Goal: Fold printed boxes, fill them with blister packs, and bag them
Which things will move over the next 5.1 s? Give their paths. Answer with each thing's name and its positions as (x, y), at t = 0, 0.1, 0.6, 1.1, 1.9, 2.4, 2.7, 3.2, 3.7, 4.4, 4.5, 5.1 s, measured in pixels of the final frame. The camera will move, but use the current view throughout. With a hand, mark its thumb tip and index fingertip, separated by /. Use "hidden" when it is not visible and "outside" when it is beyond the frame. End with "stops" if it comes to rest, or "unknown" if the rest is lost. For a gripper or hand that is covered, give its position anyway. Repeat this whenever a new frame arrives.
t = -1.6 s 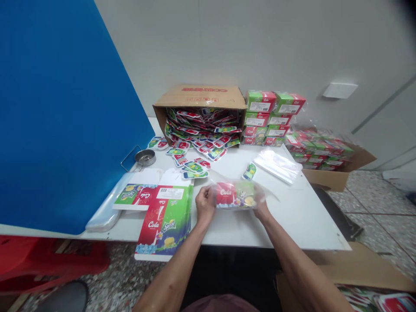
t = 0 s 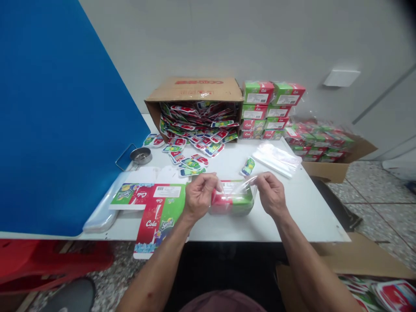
filled red and green printed box: (232, 197) (230, 195) (244, 193) (246, 206) (243, 203) stops
clear plastic bag: (234, 193) (232, 192) (253, 190) (248, 205) (239, 196) (237, 204) (238, 203) (238, 200) (240, 196) (244, 199) (245, 201) (244, 206)
left hand: (216, 181)/(219, 185) (211, 175)/(215, 177) (271, 211)/(275, 198) (225, 176)/(240, 185) (224, 171)/(228, 171) (225, 175)/(231, 178) (225, 176)/(224, 186) (223, 171)/(231, 171) (226, 167)/(231, 168) (220, 176)/(222, 173) (218, 181)/(221, 178) (222, 207)/(214, 202)
right hand: (259, 179)/(256, 184) (262, 176)/(258, 182) (260, 157)/(254, 162) (241, 232)/(272, 205) (260, 215)/(266, 202) (229, 175)/(222, 173) (228, 174)/(227, 175) (247, 147)/(243, 148) unknown

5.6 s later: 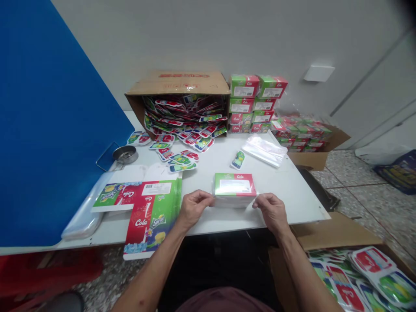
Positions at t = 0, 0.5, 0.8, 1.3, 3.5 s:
filled red and green printed box: (234, 189) (232, 182) (231, 176) (231, 181) hidden
clear plastic bag: (234, 192) (232, 185) (231, 180) (230, 185) hidden
left hand: (214, 200)/(213, 201) (213, 186)/(210, 190) (213, 174)/(213, 176) (213, 174)/(217, 166) unknown
right hand: (259, 198)/(259, 202) (254, 184)/(254, 187) (248, 178)/(245, 174) (246, 176)/(240, 169) (261, 156)/(262, 148)

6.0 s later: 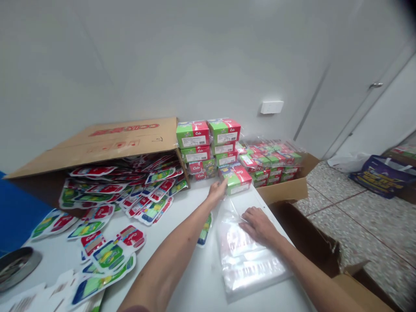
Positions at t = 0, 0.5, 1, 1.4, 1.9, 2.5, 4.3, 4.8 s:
filled red and green printed box: (235, 178) (236, 188) stops
clear plastic bag: (235, 179) (236, 188) stops
stack of clear plastic bags: (250, 251) (255, 253) (262, 255) stops
foldable printed box blank: (55, 296) (55, 296) outside outside outside outside hidden outside
left hand: (229, 178)/(224, 182) outside outside outside outside outside unknown

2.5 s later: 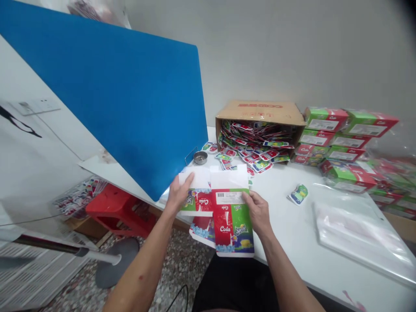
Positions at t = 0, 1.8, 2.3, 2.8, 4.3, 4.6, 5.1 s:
foldable printed box blank: (222, 208) hidden (288, 197) (301, 204) (280, 222) (285, 221) (308, 236)

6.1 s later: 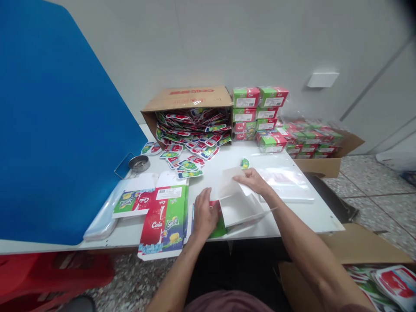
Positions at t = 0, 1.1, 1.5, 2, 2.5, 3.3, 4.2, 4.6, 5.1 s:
foldable printed box blank: (239, 205) (242, 197) (241, 201) (244, 202) (242, 200) (245, 203) (246, 209) stops
left hand: (215, 201)/(212, 189) (234, 204)/(221, 181) (228, 203)/(221, 183) (222, 202)/(222, 185) unknown
right hand: (236, 178)/(235, 182) (276, 222)/(285, 204) (234, 231)/(231, 198) (235, 234)/(239, 212) (237, 231)/(239, 211) (249, 198)/(249, 182) (251, 195)/(249, 198) (243, 200)/(245, 186) (254, 190)/(253, 182)

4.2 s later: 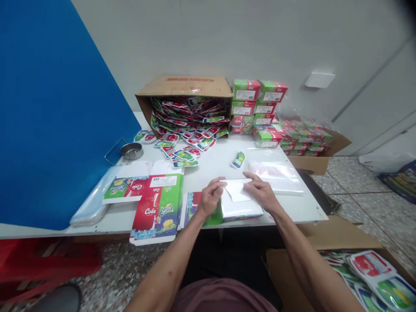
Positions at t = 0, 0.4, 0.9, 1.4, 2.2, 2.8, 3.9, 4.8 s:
foldable printed box blank: (239, 198) (239, 196) (239, 198) (229, 196) (214, 197) stops
small set of green and red blister packs: (238, 159) (238, 159) (238, 159) (238, 159) (236, 156) (224, 155) (219, 131) (217, 133)
bunch of green and red blister packs: (185, 157) (185, 157) (185, 157) (185, 157) (185, 157) (182, 157) (186, 148) (207, 149)
left hand: (226, 188)/(227, 185) (226, 184)/(226, 178) (226, 183)/(225, 181) (206, 206)/(200, 189) (198, 192)/(195, 185) (178, 162)/(176, 154) (181, 140)/(180, 140) (204, 139)/(205, 139)
right hand: (246, 184)/(244, 187) (237, 189)/(239, 177) (249, 180)/(248, 173) (245, 212)/(243, 187) (231, 155)/(235, 155) (228, 163)/(229, 158) (222, 146)/(223, 146) (216, 146)/(216, 145)

